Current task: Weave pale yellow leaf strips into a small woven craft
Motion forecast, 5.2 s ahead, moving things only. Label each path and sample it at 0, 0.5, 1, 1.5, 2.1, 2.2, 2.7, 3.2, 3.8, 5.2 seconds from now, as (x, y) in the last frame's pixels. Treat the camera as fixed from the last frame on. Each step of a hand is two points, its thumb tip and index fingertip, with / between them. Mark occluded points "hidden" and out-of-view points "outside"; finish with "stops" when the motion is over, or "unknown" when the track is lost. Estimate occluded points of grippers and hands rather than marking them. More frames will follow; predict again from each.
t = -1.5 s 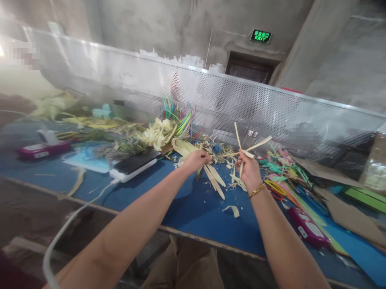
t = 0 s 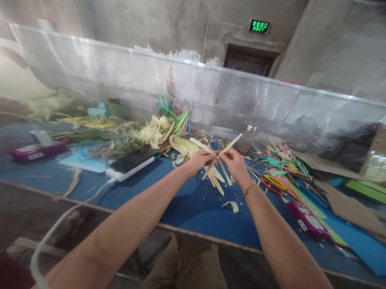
pale yellow woven leaf strips: (218, 156) (218, 158) (218, 158) (215, 157) (214, 157) (215, 158) (213, 153) (210, 151) (197, 144) (216, 154)
left hand: (219, 155)/(221, 155) (221, 159)/(219, 162) (221, 160)/(218, 162) (218, 157)/(216, 158) (216, 158)/(214, 161) (217, 157)/(216, 158) (215, 154)/(214, 152) (212, 152)/(212, 152) (198, 142)/(196, 141) (214, 157)/(215, 155)
right hand: (221, 154)/(221, 157) (220, 154)/(220, 158) (220, 153)/(220, 158) (217, 159)/(216, 163) (218, 160)/(218, 164) (219, 159)/(217, 162) (211, 163)/(212, 166) (208, 163)/(206, 171) (199, 170)/(200, 182) (219, 156)/(219, 157)

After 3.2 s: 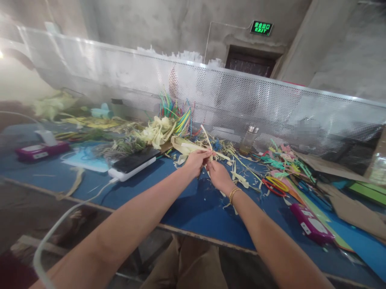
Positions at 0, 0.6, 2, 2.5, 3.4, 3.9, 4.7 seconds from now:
pale yellow woven leaf strips: (211, 152) (199, 145) (218, 155) (216, 156) (213, 153) stops
left hand: (213, 153)/(214, 153) (199, 142)/(197, 142) (216, 158)/(217, 156) (217, 156)/(216, 159) (215, 150)/(211, 154) (216, 152)/(213, 154) (211, 155)/(212, 155)
right hand: (209, 163)/(207, 172) (200, 171)/(202, 183) (221, 157)/(220, 158) (219, 158)/(218, 162) (218, 157)/(217, 161) (220, 157)/(218, 160) (222, 159)/(219, 162)

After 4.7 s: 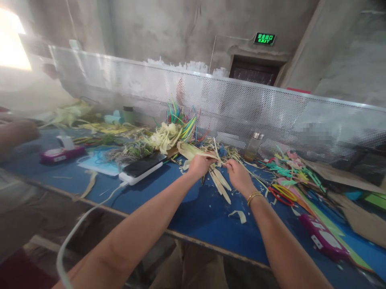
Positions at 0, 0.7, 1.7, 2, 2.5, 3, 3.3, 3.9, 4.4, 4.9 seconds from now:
left hand: (217, 161)/(217, 161) (215, 160)/(217, 160) (224, 160)/(221, 163) (226, 161)/(223, 162) (225, 159)/(221, 164) (224, 158)/(221, 162) (222, 159)/(221, 161) (223, 160)/(220, 165) (223, 164)/(222, 167) (223, 169)/(223, 166)
right hand: (227, 165)/(224, 168) (229, 163)/(225, 169) (225, 162)/(226, 162) (227, 161)/(227, 161) (226, 161)/(227, 160) (226, 163)/(224, 162) (224, 165)/(221, 162) (227, 162)/(226, 163) (223, 167)/(222, 168) (223, 163)/(223, 166)

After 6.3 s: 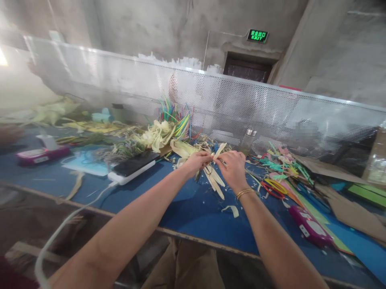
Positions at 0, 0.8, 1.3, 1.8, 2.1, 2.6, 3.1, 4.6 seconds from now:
left hand: (216, 157)/(210, 162) (212, 158)/(213, 164) (219, 158)/(218, 155) (218, 157)/(218, 156) (218, 157)/(216, 159) (210, 150)/(208, 152) (211, 150)/(210, 153) (209, 149)/(204, 150)
right hand: (216, 161)/(216, 161) (215, 165)/(216, 164) (220, 156)/(221, 156) (220, 156)/(220, 157) (219, 156)/(219, 157) (219, 159)/(217, 156) (213, 163)/(212, 156) (217, 162)/(214, 152)

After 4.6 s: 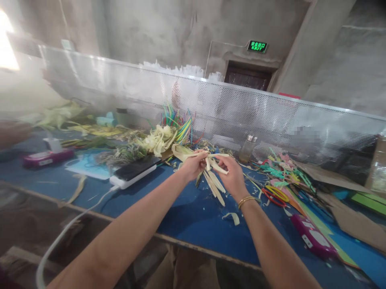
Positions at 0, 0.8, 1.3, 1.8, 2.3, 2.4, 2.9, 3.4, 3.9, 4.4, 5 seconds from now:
pale yellow woven leaf strips: (210, 157) (218, 164) (215, 161) (217, 163) stops
left hand: (210, 154)/(206, 155) (220, 166)/(216, 164) (217, 161)/(214, 162) (217, 161)/(216, 161) (218, 161)/(218, 160) (218, 162)/(218, 161) (218, 162)/(215, 160) (218, 163)/(215, 161) (219, 163)/(216, 161) (219, 164)/(216, 161) (219, 164)/(215, 165)
right hand: (218, 167)/(215, 157) (226, 161)/(225, 153) (220, 163)/(218, 166) (219, 166)/(219, 173) (219, 165)/(221, 170) (218, 165)/(221, 171) (220, 163)/(220, 165) (220, 163)/(219, 165) (222, 164)/(219, 167) (221, 163)/(220, 162) (221, 163)/(221, 164)

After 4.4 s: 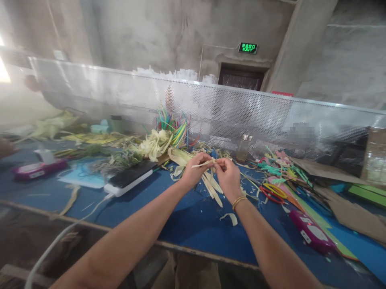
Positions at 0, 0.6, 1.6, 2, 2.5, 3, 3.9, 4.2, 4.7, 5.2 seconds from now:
pale yellow woven leaf strips: (213, 162) (212, 165) (218, 173) (214, 169) (212, 159) (208, 158) (217, 173) (213, 166) (209, 164) (208, 163)
left hand: (214, 165)/(211, 163) (214, 165)/(210, 166) (217, 172)/(213, 173) (213, 168)/(212, 170) (212, 165)/(211, 162) (209, 160)/(207, 161) (219, 176)/(218, 180) (213, 168)/(215, 169) (213, 166)/(211, 168) (210, 164)/(204, 167)
right hand: (216, 164)/(215, 163) (216, 164)/(216, 164) (229, 159)/(230, 162) (231, 155)/(228, 160) (214, 163)/(215, 168) (208, 169)/(209, 174) (220, 162)/(221, 165) (220, 160)/(218, 168) (212, 168)/(213, 175) (212, 169)/(214, 175)

